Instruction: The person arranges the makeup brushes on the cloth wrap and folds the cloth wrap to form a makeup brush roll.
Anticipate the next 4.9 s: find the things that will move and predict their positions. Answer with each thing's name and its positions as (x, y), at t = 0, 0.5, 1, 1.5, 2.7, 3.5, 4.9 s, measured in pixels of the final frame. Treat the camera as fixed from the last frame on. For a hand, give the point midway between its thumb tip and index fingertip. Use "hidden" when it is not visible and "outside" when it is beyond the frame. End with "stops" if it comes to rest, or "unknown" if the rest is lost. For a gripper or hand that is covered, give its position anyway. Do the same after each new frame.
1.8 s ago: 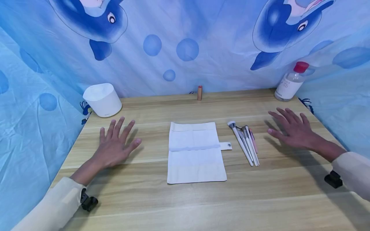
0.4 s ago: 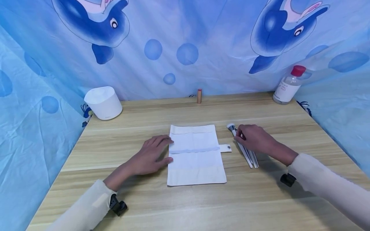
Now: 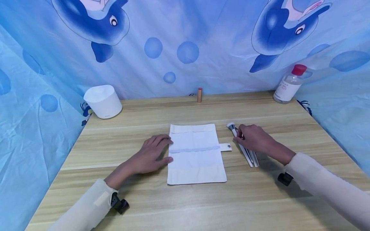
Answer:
large white round-headed makeup brush: (241, 145) (239, 145) (236, 144) (234, 131) (215, 120) (201, 119) (181, 122)
right hand: (235, 140) (234, 142) (231, 139) (228, 126) (210, 109) (197, 106) (178, 112)

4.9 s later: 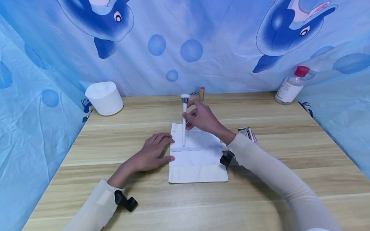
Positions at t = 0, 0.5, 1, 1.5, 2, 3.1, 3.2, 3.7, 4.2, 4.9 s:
large white round-headed makeup brush: (184, 121) (180, 124) (180, 129) (178, 136) (175, 139) (177, 140) (177, 140) (177, 143) (179, 151) (179, 154)
right hand: (181, 111) (178, 114) (177, 114) (174, 121) (171, 129) (169, 122) (169, 123) (171, 125) (171, 132) (171, 144)

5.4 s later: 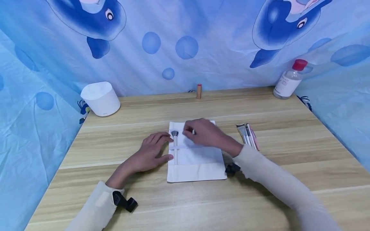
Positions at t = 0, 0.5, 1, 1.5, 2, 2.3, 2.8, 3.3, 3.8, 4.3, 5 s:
silver flat wide makeup brush: (245, 139) (248, 145) (245, 143) (237, 135) (214, 124) (203, 127) (188, 126) (187, 127) (186, 133) (186, 140) (187, 146)
right hand: (181, 135) (240, 132) (238, 134) (230, 126) (211, 113) (200, 117) (186, 116) (185, 115) (184, 123) (184, 128) (183, 131)

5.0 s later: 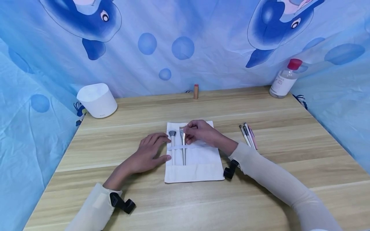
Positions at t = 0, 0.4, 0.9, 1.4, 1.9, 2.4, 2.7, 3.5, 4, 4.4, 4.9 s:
silver flat wide makeup brush: (184, 146) (184, 151) (185, 153) stops
slim white makeup brush: (247, 142) (247, 142) (247, 142) (247, 142) (247, 142) (247, 142) (251, 143) (244, 139) (241, 126) (227, 122) (210, 122)
right hand: (180, 132) (181, 139) (182, 141) (184, 142) (195, 133) (230, 126) (241, 132) (237, 128) (230, 114) (220, 110) (205, 108)

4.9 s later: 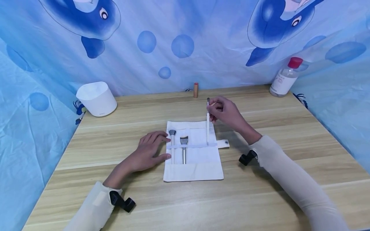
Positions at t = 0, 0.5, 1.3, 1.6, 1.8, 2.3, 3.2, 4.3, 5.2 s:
slim white makeup brush: (208, 121) (197, 123) (192, 132) (192, 135) (193, 135) (192, 138) (193, 148) (194, 154) (194, 154)
slim beige makeup brush: (247, 133) (247, 133) (247, 133) (247, 133) (247, 133) (247, 133) (247, 133) (247, 133) (254, 143)
right hand: (205, 106) (195, 106) (189, 117) (189, 119) (189, 117) (189, 122) (187, 129) (192, 132) (247, 128)

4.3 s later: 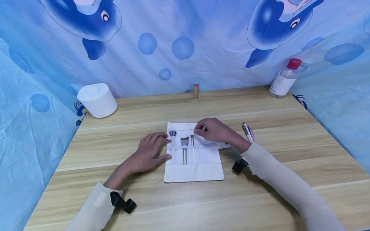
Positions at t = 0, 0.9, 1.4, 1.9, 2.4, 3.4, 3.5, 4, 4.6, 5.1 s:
slim beige makeup brush: (249, 137) (254, 143) (250, 144) (246, 143) (237, 133) (218, 124) (216, 125) (205, 128) (201, 135) (201, 143)
right hand: (193, 132) (247, 128) (240, 132) (237, 129) (230, 116) (216, 106) (213, 106) (204, 108) (197, 116) (196, 120)

